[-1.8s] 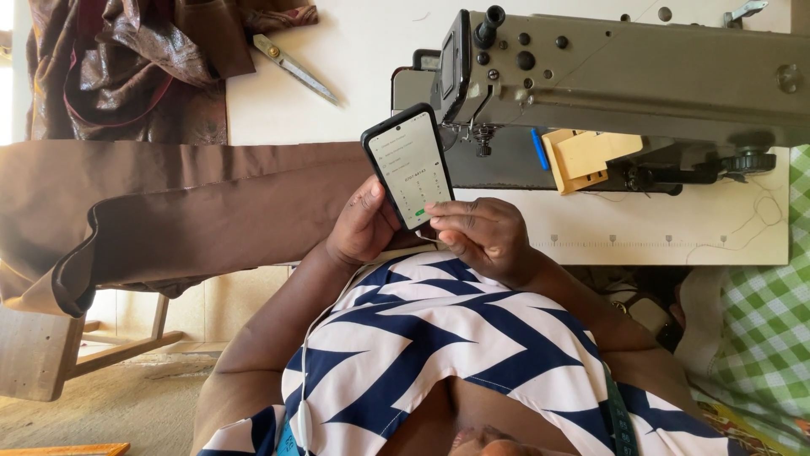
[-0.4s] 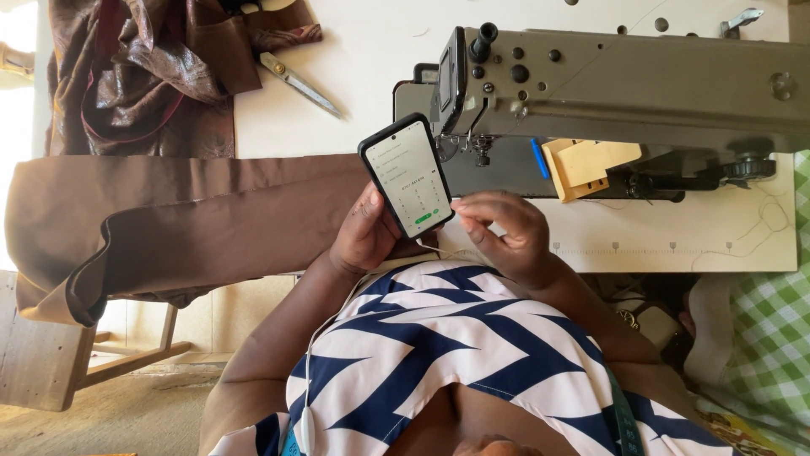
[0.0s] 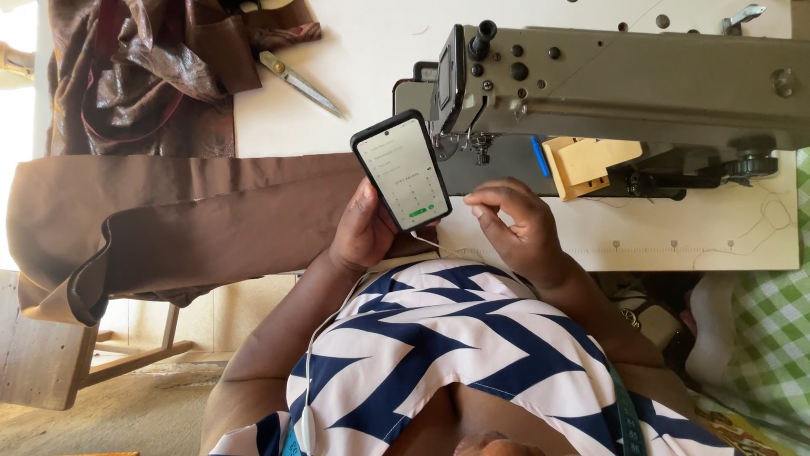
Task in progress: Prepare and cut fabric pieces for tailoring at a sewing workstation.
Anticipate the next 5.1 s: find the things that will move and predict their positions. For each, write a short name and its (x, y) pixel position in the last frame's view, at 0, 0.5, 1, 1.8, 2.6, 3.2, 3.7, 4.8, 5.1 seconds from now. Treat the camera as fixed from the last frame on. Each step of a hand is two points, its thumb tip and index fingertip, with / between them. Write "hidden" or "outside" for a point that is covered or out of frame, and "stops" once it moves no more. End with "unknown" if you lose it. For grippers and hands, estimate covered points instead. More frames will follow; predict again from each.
black smartphone: (402, 171) (379, 151) (401, 172) (413, 180) (430, 193) (425, 191) (420, 186) (388, 171) (392, 176)
left hand: (374, 186)/(399, 156) (348, 171)/(387, 156) (380, 198)/(403, 173) (392, 205)/(415, 184) (404, 213)/(421, 191) (400, 210)/(419, 193) (393, 204)/(428, 194) (362, 187)/(383, 151) (365, 191)/(395, 172)
right hand: (476, 209)/(470, 208) (459, 250)/(452, 235) (475, 217)/(471, 201) (462, 215)/(459, 186) (437, 226)/(448, 175) (495, 315)/(476, 304) (514, 440)/outside (462, 260)/(454, 242) (453, 223)/(452, 176)

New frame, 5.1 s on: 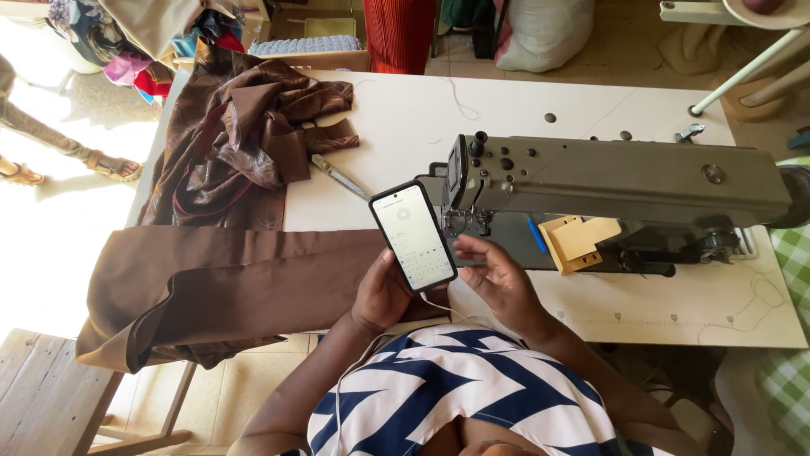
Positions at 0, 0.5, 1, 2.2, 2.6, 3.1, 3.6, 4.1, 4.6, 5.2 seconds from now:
black smartphone: (414, 237) (434, 253) (439, 260) (429, 246) (423, 243) (413, 237) stops
left hand: (392, 248)/(416, 234) (413, 266)/(432, 245) (418, 268)/(434, 252) (406, 263)/(426, 253) (404, 260)/(422, 247) (397, 251)/(413, 236) stops
right hand: (462, 276)/(461, 240) (444, 291)/(445, 246) (444, 295)/(446, 252) (444, 286)/(442, 246) (447, 280)/(453, 234) (447, 284)/(450, 243) (444, 293)/(444, 286) (450, 285)/(442, 279) (451, 286)/(443, 281) (451, 290)/(449, 290)

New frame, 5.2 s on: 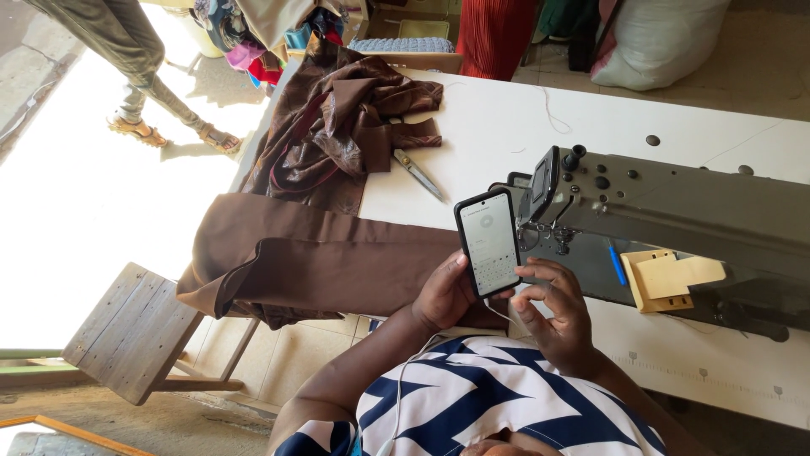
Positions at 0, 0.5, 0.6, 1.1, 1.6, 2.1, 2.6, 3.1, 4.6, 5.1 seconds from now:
left hand: (468, 254)/(490, 237) (468, 256)/(490, 239) (467, 254)/(489, 238) (468, 254)/(490, 236) (466, 252)/(489, 236) (470, 265)/(490, 257) (467, 259)/(489, 252) (458, 258)/(477, 248) (470, 264)/(489, 255) (467, 262)/(489, 255)
right hand: (518, 302)/(515, 301) (521, 297)/(517, 294) (519, 300)/(516, 297) (519, 299)/(516, 298) (521, 296)/(516, 291) (493, 301)/(500, 264) (513, 303)/(510, 287) (518, 300)/(506, 288) (506, 299)/(493, 285) (519, 300)/(507, 287)

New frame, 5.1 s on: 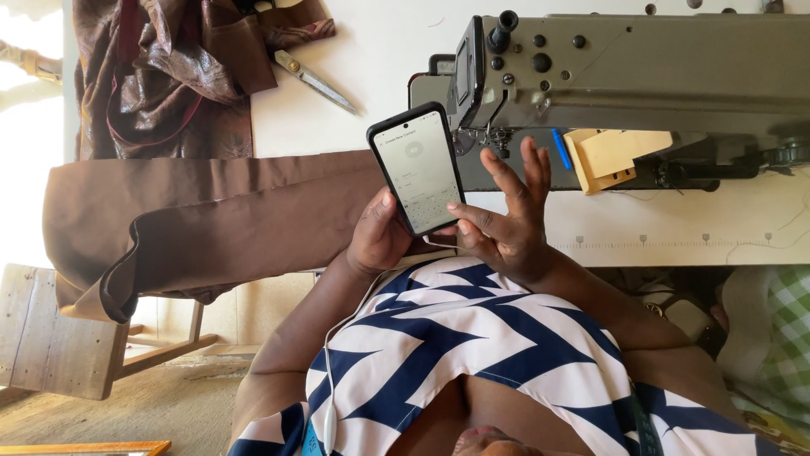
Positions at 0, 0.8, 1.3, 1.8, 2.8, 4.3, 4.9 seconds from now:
left hand: (394, 193)/(418, 177) (392, 192)/(414, 178) (395, 192)/(414, 170) (395, 191)/(414, 167) stops
right hand: (461, 225)/(445, 212) (463, 232)/(453, 224) (459, 239)/(451, 230) (456, 243)/(449, 229) (450, 250)/(441, 240) (475, 223)/(470, 208) (455, 241)/(445, 233)

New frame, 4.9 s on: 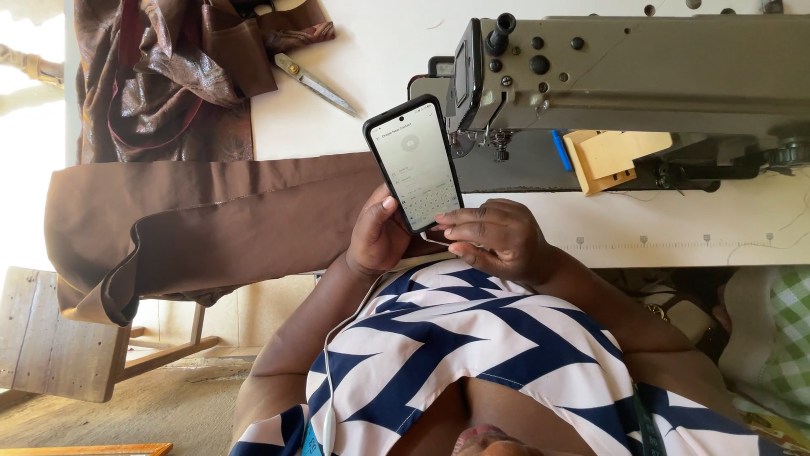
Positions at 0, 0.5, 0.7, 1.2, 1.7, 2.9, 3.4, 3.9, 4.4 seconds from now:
left hand: (394, 196)/(408, 166) (396, 196)/(410, 165) (396, 196)/(412, 164) (397, 197)/(414, 165) (398, 195)/(412, 167) (401, 199)/(416, 172) (400, 200)/(414, 175) (402, 203)/(420, 174) (407, 206)/(424, 178)
right hand: (454, 243)/(444, 235) (452, 243)/(437, 233) (455, 241)/(440, 233) (459, 235)/(446, 221) (449, 249)/(436, 238) (457, 243)/(446, 228) (453, 248)/(440, 233) (475, 224)/(466, 212) (482, 221)/(467, 210)

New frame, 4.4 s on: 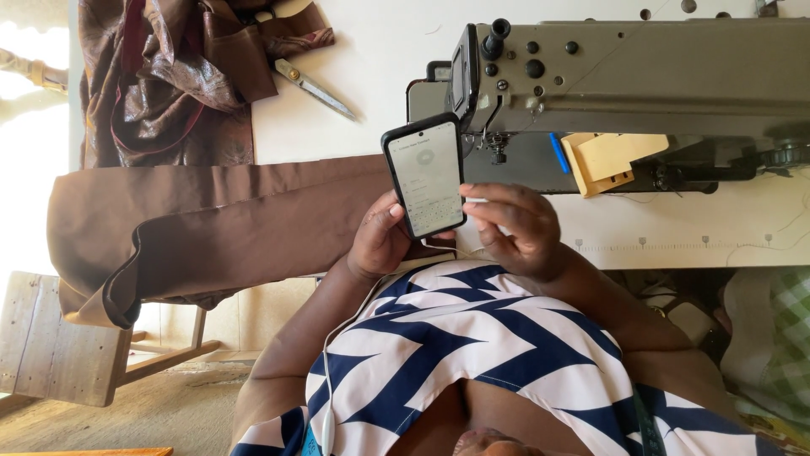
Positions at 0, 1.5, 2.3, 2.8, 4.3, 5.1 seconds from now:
black smartphone: (425, 175) (442, 190) (443, 191) (446, 192) (431, 180) (430, 178)
left hand: (406, 209)/(422, 181) (414, 221)/(435, 198) (414, 221)/(438, 197) (416, 221)/(439, 199) (408, 211)/(424, 190) (407, 210)/(420, 190)
right hand: (480, 223)/(465, 213) (492, 219)/(493, 195) (470, 207)/(479, 162) (468, 208)/(485, 159) (465, 238)/(456, 219) (441, 276)/(423, 240)

